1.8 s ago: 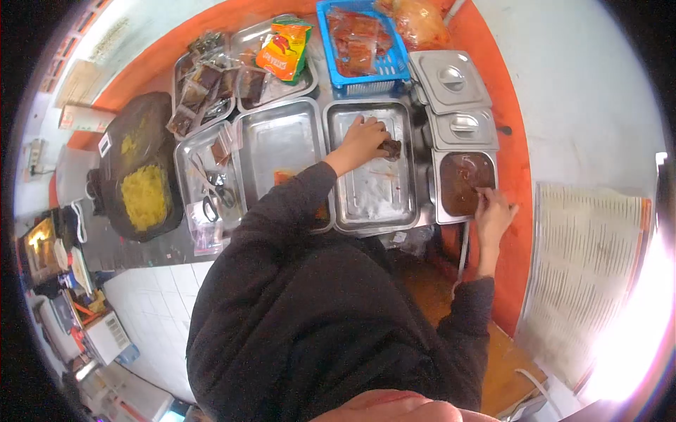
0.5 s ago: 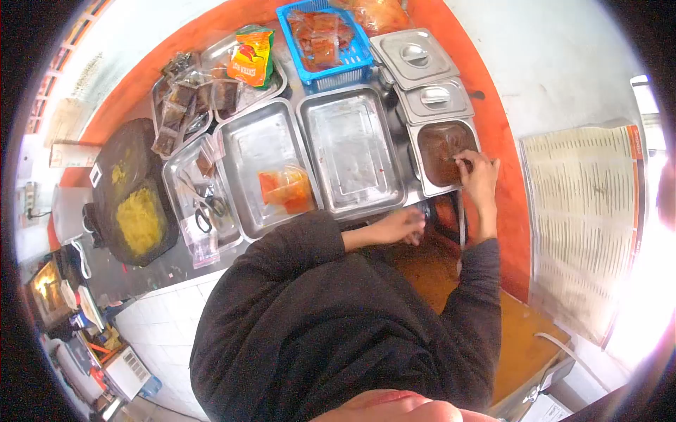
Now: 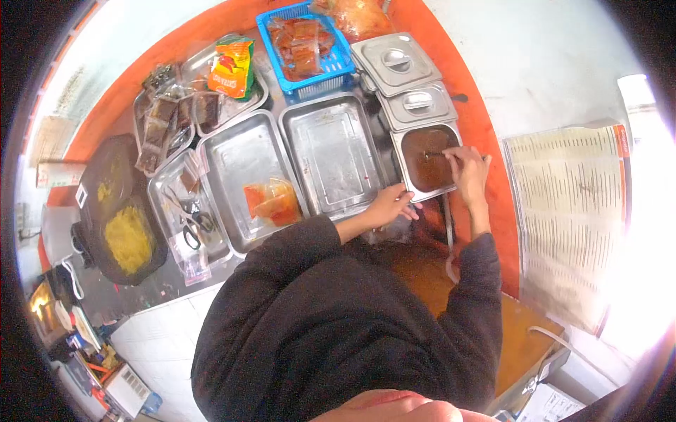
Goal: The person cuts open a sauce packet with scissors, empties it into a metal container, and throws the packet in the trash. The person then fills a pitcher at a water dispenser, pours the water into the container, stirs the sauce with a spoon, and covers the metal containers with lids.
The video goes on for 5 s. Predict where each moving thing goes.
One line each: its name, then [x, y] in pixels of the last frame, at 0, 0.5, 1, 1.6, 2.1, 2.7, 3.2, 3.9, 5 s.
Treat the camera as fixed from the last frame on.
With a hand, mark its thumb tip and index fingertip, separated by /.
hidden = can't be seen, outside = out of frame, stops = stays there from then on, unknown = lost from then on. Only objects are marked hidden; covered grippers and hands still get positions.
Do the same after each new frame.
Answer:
dark-handled stirring spoon: [436, 154] [447, 149] [451, 165] [445, 169] [444, 161] [444, 164] [438, 164] [448, 149] [447, 160]
right hand: [448, 160]/[445, 158] [462, 155]/[459, 147] [465, 165]/[463, 161] [457, 167]/[455, 166] [456, 166]/[455, 164] [455, 164]/[454, 164] [451, 164]/[450, 159] [463, 154]/[462, 149] [458, 159]/[458, 157]

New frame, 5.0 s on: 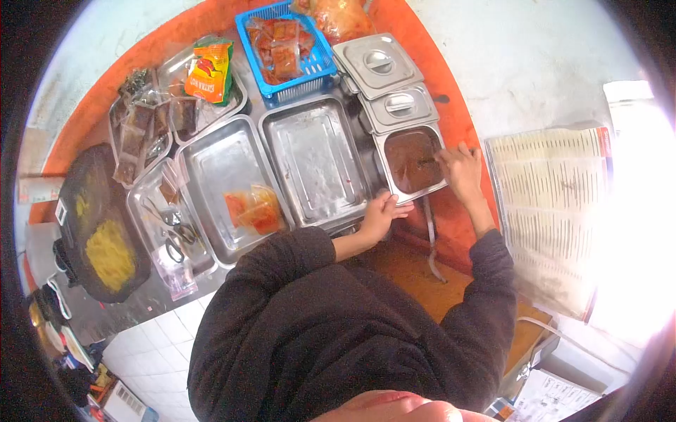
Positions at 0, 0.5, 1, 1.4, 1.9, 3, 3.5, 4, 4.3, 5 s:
dark-handled stirring spoon: [429, 160] [436, 153] [437, 149] [439, 153] [440, 157] [461, 159] [461, 159] [461, 159] [461, 159] hidden
large square steel lid: [379, 64] [379, 64] [379, 63] [383, 64] [410, 86] [421, 192] [415, 158] stops
left hand: [395, 195]/[402, 200] [391, 184]/[387, 193] [381, 67]/[375, 59] [386, 65]/[384, 59] [417, 91]/[411, 81] [427, 197]/[426, 187] [428, 167]/[426, 159] [415, 195]/[420, 180] [380, 187]/[382, 178] [338, 168]/[340, 162]
right hand: [442, 160]/[441, 158] [447, 154]/[447, 152] [451, 152]/[448, 149] [451, 151]/[451, 150] [452, 154]/[452, 154] [480, 152]/[479, 144] [475, 232]/[473, 226] [431, 264]/[433, 256] [410, 235]/[411, 230] [411, 109]/[404, 99]

